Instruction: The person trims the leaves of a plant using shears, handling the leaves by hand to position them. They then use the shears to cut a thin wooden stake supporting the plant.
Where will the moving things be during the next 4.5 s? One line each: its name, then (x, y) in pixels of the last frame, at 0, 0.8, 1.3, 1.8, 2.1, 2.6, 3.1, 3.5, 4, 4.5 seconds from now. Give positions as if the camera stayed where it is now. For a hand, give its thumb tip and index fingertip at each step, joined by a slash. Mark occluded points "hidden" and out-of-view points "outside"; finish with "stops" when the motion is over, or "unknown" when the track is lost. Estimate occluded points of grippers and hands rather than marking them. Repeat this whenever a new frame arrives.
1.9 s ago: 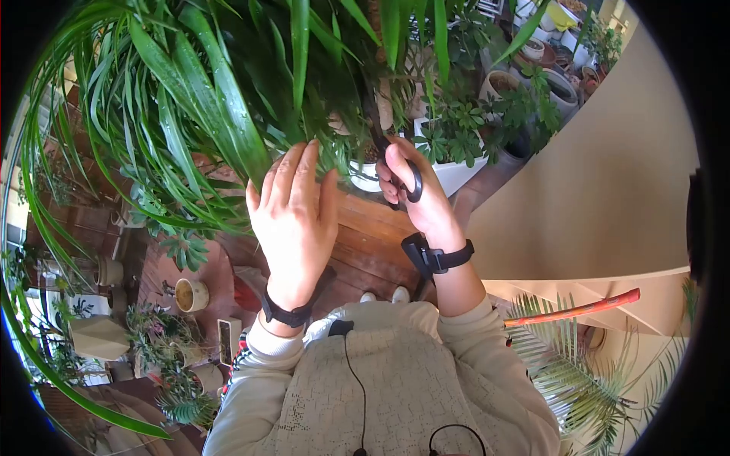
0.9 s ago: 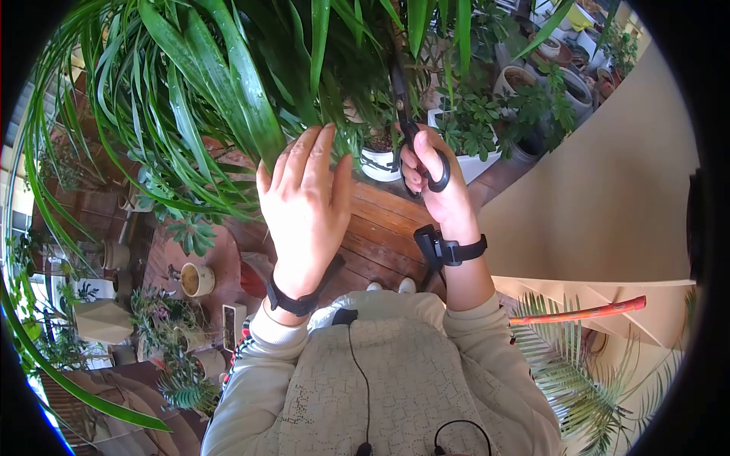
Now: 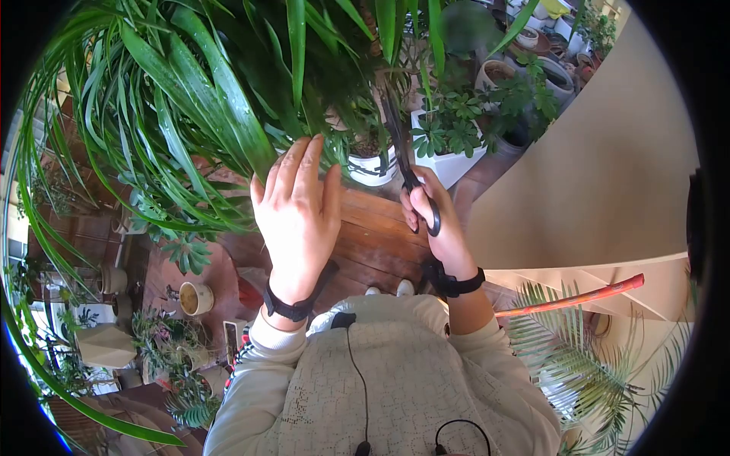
black metal shears: (403, 154) (441, 187) (477, 161) (456, 126) (460, 103) (460, 88) (460, 84) (462, 81) stops
long green plant leaves: (217, 103) (258, 94) (314, 95) (274, 103) (256, 107) (255, 101) (253, 98) (252, 96) stops
left hand: (330, 168)/(318, 139) (391, 198)/(407, 173) (516, 135)/(473, 63) unknown
right hand: (410, 186)/(403, 171) (436, 212)/(439, 198) (476, 187)/(472, 174) (447, 149)/(455, 132) (448, 125)/(461, 108) (446, 113)/(469, 95) (446, 103)/(464, 89) (447, 100)/(468, 87) (449, 100)/(472, 85) (453, 102)/(469, 92)

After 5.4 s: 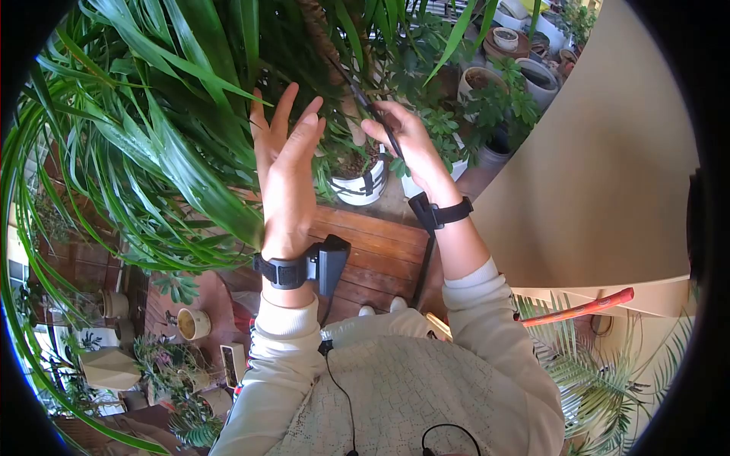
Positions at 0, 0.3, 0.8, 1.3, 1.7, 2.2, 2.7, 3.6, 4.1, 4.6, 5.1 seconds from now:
black metal shears: (364, 100) (362, 107) (408, 169) (459, 111) (461, 97) (460, 92) (451, 122) (476, 113) (470, 112) (474, 94) (475, 94)
long green plant leaves: (188, 165) (187, 164) (185, 162) (182, 150) hidden hidden hidden hidden hidden hidden hidden
right hand: (360, 123)/(368, 110) (359, 135)/(364, 123) (406, 193)/(408, 182) (484, 138)/(442, 129) (486, 112)/(446, 113) (487, 107)/(449, 111) (461, 143)/(440, 142) (507, 138)/(454, 127) (497, 137)/(453, 130) (499, 120)/(455, 115) (489, 118)/(459, 116)

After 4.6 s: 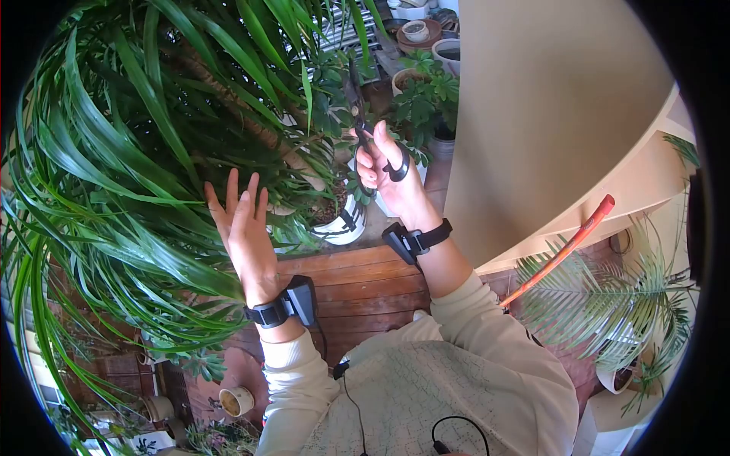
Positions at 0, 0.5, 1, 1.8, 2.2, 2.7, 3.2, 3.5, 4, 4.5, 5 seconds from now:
black metal shears: (358, 113) (356, 113) (371, 144) (341, 139) (315, 113) (312, 101) (318, 109) (319, 109) (306, 110) (285, 102) (286, 90)
right hand: (385, 122)/(354, 136) (374, 126)/(355, 136) (391, 172)/(368, 160) (376, 174)/(339, 161) (352, 144)/(310, 142) (349, 127)/(306, 134) (349, 141)/(309, 145) (338, 144)/(309, 140) (323, 142)/(299, 139) (300, 127)/(280, 134) (296, 107)/(281, 117)

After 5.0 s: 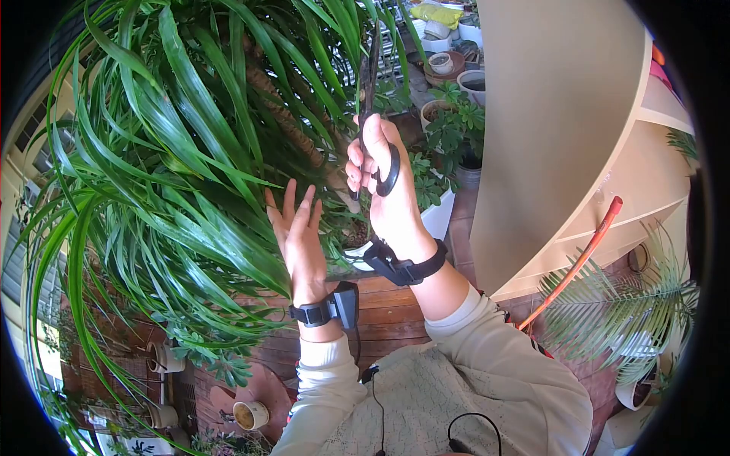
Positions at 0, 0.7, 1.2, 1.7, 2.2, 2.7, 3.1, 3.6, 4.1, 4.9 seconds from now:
black metal shears: (366, 103) (402, 178) (438, 149) (440, 118) (440, 165) (439, 191) (422, 152) (412, 134) (430, 215) (465, 169)
long green plant leaves: (212, 232) (217, 234) (230, 221) (235, 227) (239, 246) (202, 223) stops
right hand: (378, 115)/(356, 124) (402, 194)/(393, 195) (463, 161)/(427, 168) (463, 123)/(427, 136) (451, 173)/(436, 184) (453, 193)/(438, 204) (443, 145)/(415, 161) (423, 127)/(406, 140) (440, 215)/(429, 228) (446, 223)/(472, 167)

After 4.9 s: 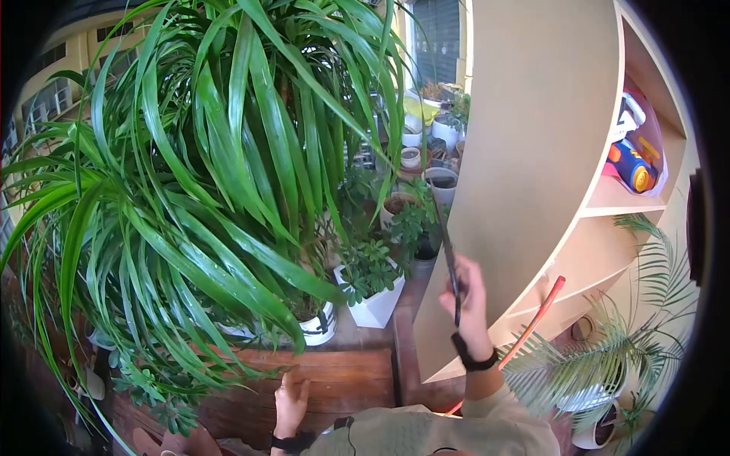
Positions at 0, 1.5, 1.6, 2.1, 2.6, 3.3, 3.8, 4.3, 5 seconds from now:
black metal shears: (449, 256) (439, 126) (438, 127) (438, 152) (388, 290) (423, 277) (417, 270) (398, 262) (437, 262)
left hand: (306, 382)/(296, 368) (289, 403)/(277, 387) (291, 403)/(279, 387) (294, 404)/(284, 389) (312, 396)/(303, 382) (371, 354)/(366, 328) (336, 380)/(331, 360) (296, 399)/(290, 383) (285, 408)/(279, 395)
right hand: (433, 296)/(453, 255) (432, 181)/(460, 138) (431, 182)/(459, 139) (434, 202)/(450, 169) (394, 320)/(395, 302) (424, 320)/(424, 290) (374, 342)/(424, 257) (338, 321)/(412, 255) (419, 293)/(423, 269)

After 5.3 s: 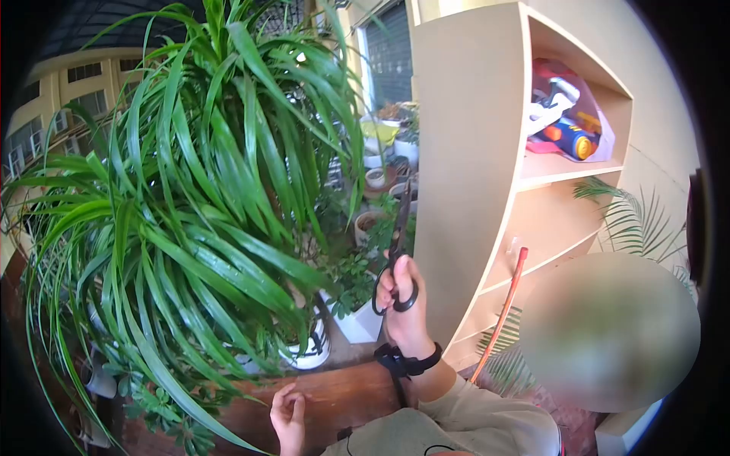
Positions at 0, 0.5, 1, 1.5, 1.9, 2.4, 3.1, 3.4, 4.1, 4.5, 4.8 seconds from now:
black metal shears: (396, 239) (393, 239) (389, 247) (401, 261) (395, 270) (389, 281) (404, 290) (407, 296) (409, 300) (397, 303) (374, 311)
long green plant leaves: (217, 262) (217, 262) (217, 262) (217, 262) (217, 262) (252, 297) (254, 302) (221, 312) (256, 289) (252, 292) (249, 302)
left hand: (302, 399)/(294, 383) (298, 398)/(292, 385) (304, 399)/(298, 387) (321, 383)/(315, 368) (320, 366)/(310, 351) (308, 312)/(285, 299) (301, 301)/(295, 286) (285, 329)/(263, 320) (309, 283)/(309, 275) (313, 285)/(301, 273) (312, 304)/(299, 294)
right hand: (404, 257)/(389, 259) (400, 259)/(387, 256) (397, 260)/(383, 264) (409, 269)/(394, 278) (406, 273)/(393, 282) (398, 282)/(389, 293) (411, 292)/(403, 303) (414, 297)/(408, 308) (412, 303)/(410, 313) (409, 307)/(400, 316) (401, 310)/(369, 327)

